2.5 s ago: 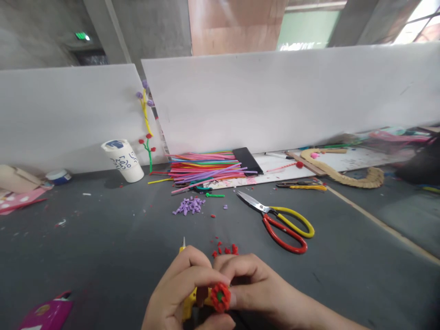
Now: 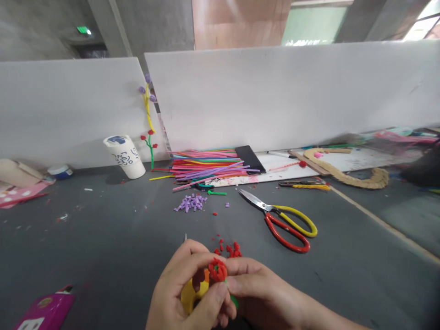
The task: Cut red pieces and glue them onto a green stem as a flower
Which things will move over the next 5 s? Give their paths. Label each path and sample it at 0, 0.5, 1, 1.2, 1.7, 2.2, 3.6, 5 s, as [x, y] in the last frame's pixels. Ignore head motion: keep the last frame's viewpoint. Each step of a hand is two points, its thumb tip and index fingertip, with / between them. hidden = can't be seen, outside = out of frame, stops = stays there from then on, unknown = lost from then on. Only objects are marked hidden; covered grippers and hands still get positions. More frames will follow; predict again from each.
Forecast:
red pipe-cleaner flower with green stem: [220, 274] [219, 276] [218, 277] [220, 269] [213, 265] [196, 242] [135, 239] [185, 245]
yellow hot glue gun: [190, 293] [190, 293] [190, 293] [190, 293] [190, 293] [190, 293] [190, 293] [242, 290]
right hand: [226, 283]/[218, 298] [223, 288]/[213, 299] [226, 291]/[218, 303] [225, 278]/[221, 295] [214, 271]/[213, 303] [201, 293]/[197, 280] [264, 197]/[266, 207] [222, 293]/[235, 302]

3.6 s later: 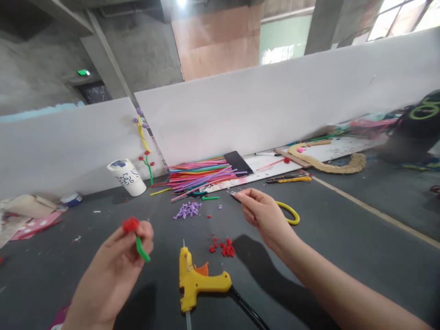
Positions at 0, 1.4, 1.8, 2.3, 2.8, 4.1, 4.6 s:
red pipe-cleaner flower with green stem: [135, 235] [177, 241] [179, 243] [181, 243] [181, 243] [180, 242] [159, 228]
yellow hot glue gun: [193, 282] [227, 268] [228, 267] [228, 268] [229, 268] [226, 269] [213, 270]
left hand: [144, 232]/[142, 238] [182, 241]/[178, 239] [183, 241]/[180, 243] [184, 241]/[181, 242] [184, 242]/[183, 239] [184, 241]/[183, 239] [164, 227]/[162, 228]
right hand: [235, 194]/[241, 202] [207, 273]/[217, 278] [211, 269]/[226, 280] [211, 268]/[227, 280] [212, 268]/[228, 283] [212, 267]/[227, 283] [215, 273]/[213, 274]

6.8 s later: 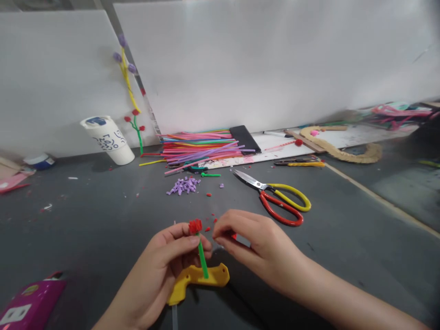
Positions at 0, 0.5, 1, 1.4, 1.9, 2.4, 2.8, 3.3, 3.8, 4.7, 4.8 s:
red pipe-cleaner flower with green stem: [199, 239] [202, 241] [206, 244] [207, 245] [208, 246] [205, 245] [209, 246] stops
left hand: [203, 239]/[205, 234] [208, 243]/[204, 242] [211, 245]/[205, 248] [213, 246]/[207, 250] [214, 246]/[208, 252] [213, 245]/[208, 247] [215, 247]/[209, 254] [218, 248]/[211, 252] [218, 246]/[211, 252] [214, 248]/[208, 249] [213, 248]/[209, 252]
right hand: [219, 237]/[214, 245] [217, 239]/[216, 247] [218, 241]/[219, 248] [218, 241]/[217, 247] [218, 242]/[217, 252] [217, 243]/[219, 253] [218, 243]/[219, 254] [216, 245]/[214, 249] [217, 243]/[217, 250] [228, 257]/[223, 266] [229, 260]/[222, 267]

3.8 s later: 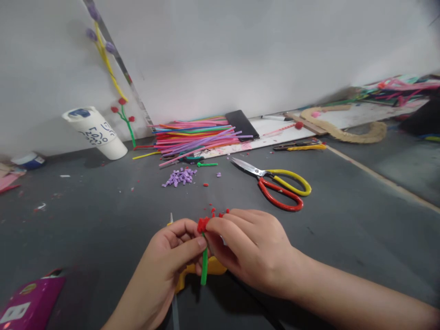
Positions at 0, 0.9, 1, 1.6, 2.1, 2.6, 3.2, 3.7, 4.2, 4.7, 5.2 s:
red pipe-cleaner flower with green stem: [204, 237] [202, 238] [203, 240] [208, 242] [209, 244] [209, 244] [175, 222] [134, 211] [155, 216] [160, 219] [160, 219]
yellow hot glue gun: [192, 269] [192, 269] [192, 269] [192, 269] [192, 269] [192, 269] [182, 268] [188, 255] [219, 259] stops
left hand: [213, 237]/[207, 243] [208, 239]/[202, 241] [207, 240]/[203, 244] [219, 248]/[208, 247] [220, 245]/[210, 247] [222, 247]/[209, 248] [180, 221]/[179, 227] [139, 208]/[131, 215] [162, 214]/[159, 213] [167, 218]/[160, 218] [166, 220]/[155, 225]
right hand: [212, 234]/[213, 241] [223, 249]/[217, 258] [223, 251]/[216, 259] [223, 254]/[212, 254] [217, 244]/[210, 251] [218, 246]/[212, 256] [195, 266]/[201, 255] [207, 257]/[199, 257] [201, 268]/[217, 270] [210, 264]/[231, 273] [213, 260]/[235, 271]

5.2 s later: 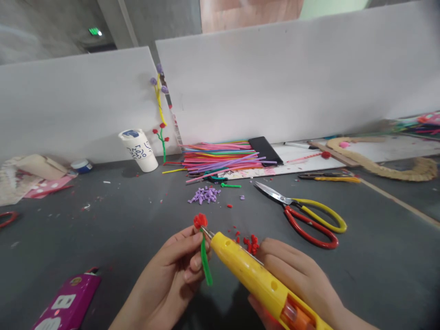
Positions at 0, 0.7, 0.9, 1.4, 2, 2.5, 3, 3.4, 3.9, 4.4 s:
red pipe-cleaner flower with green stem: [203, 236] [202, 235] [202, 235] [202, 235] [201, 235] [177, 218] [203, 233] [213, 239] [216, 244] [231, 255]
yellow hot glue gun: [262, 282] [260, 283] [260, 283] [259, 284] [255, 281] [231, 260] [217, 293] stops
left hand: [206, 237]/[201, 241] [207, 236]/[202, 238] [208, 236]/[204, 238] [207, 235]/[204, 238] [205, 235]/[203, 237] [179, 216]/[181, 219] [210, 232]/[207, 231] [218, 239]/[217, 239] [220, 245]/[219, 246] [232, 255]/[233, 252]
right hand: [252, 285]/[274, 303] [251, 285]/[275, 303] [251, 282]/[273, 303] [250, 280]/[277, 306] [251, 275]/[273, 304] [242, 271]/[233, 266] [245, 237]/[244, 242] [232, 243]/[232, 249] [242, 234]/[232, 233] [251, 247]/[247, 253]

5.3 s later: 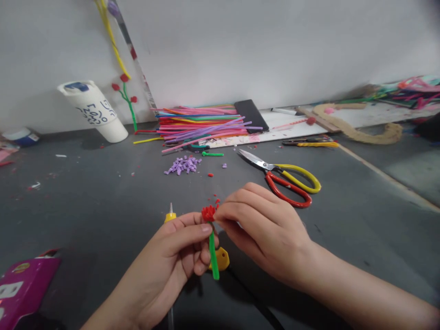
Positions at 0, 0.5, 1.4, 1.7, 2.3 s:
red pipe-cleaner flower with green stem: [210, 229] [210, 229] [201, 222] [193, 216] [182, 205]
yellow hot glue gun: [203, 259] [203, 259] [203, 259] [203, 259] [189, 256]
left hand: [216, 226]/[216, 228] [215, 226]/[214, 232] [208, 220]/[207, 225] [199, 215]/[195, 227] [186, 203]/[190, 207]
right hand: [221, 217]/[218, 230] [219, 222]/[216, 224] [225, 221]/[220, 224] [211, 237]/[216, 246] [212, 258]/[198, 252]

